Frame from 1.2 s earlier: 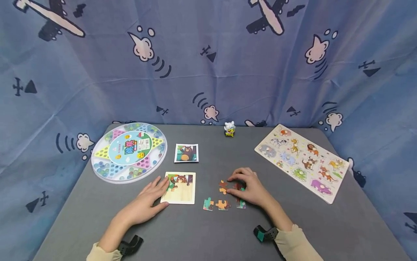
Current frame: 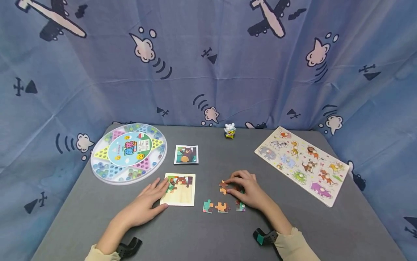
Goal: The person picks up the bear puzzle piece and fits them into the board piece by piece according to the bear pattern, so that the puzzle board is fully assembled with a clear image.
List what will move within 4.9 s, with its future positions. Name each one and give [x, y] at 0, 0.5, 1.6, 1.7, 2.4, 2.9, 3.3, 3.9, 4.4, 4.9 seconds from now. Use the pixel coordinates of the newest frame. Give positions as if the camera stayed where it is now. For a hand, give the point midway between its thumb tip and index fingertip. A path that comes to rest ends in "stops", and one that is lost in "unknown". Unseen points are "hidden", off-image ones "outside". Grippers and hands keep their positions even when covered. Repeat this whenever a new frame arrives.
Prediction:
brown and orange bear puzzle piece: [223, 187] [224, 185] [195, 174] [191, 176] [178, 188] stops
right hand: [233, 187] [233, 185] [204, 174] [200, 176] [188, 188] stops

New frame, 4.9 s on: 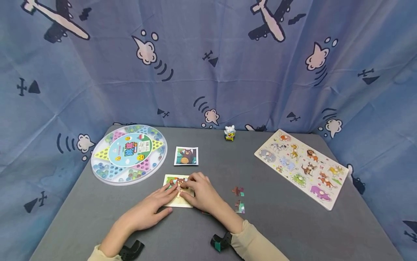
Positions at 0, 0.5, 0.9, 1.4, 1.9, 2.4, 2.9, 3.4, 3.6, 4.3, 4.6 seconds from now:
right hand: [187, 190] [187, 189] [187, 189] [187, 190] [188, 190] [187, 190] [187, 189] [188, 187] [199, 180] [250, 177] [250, 186]

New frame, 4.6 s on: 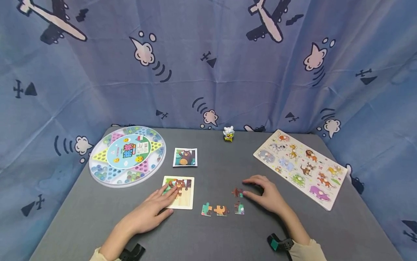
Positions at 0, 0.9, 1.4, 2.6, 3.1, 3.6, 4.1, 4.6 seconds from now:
dark brown and teal puzzle piece: [238, 193] [238, 192] [237, 192] [224, 178] [197, 180] [188, 190] stops
right hand: [250, 187] [248, 192] [248, 192] [234, 177] [207, 180] [197, 191] stops

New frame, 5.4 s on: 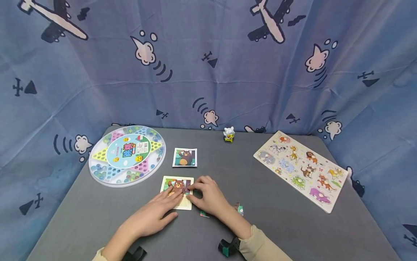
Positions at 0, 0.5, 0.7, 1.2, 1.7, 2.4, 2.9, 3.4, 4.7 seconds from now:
left hand: [188, 203] [188, 203] [188, 203] [182, 199] [172, 194] stops
right hand: [194, 192] [195, 192] [194, 192] [194, 191] [194, 191] [213, 179] [218, 202] [215, 214] [215, 209]

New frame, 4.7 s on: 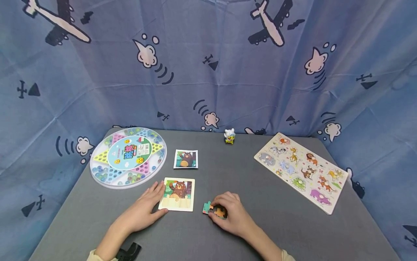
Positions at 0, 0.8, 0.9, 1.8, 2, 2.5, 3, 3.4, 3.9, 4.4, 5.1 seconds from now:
teal corner puzzle piece: [208, 208] [191, 182] [185, 182] [167, 199] stops
right hand: [216, 210] [200, 185] [194, 184] [176, 203] [176, 203] [176, 203] [176, 203] [177, 202] [176, 202] [176, 200] [177, 198]

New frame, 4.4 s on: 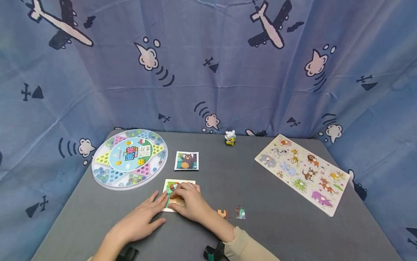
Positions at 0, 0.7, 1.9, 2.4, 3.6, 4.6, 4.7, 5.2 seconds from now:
orange puzzle piece: [223, 213] [223, 213] [223, 213] [222, 215] [222, 213] [220, 197] [217, 194] [200, 185]
right hand: [177, 201] [178, 199] [227, 212] [228, 217] [227, 215] [225, 198] [222, 195] [206, 185]

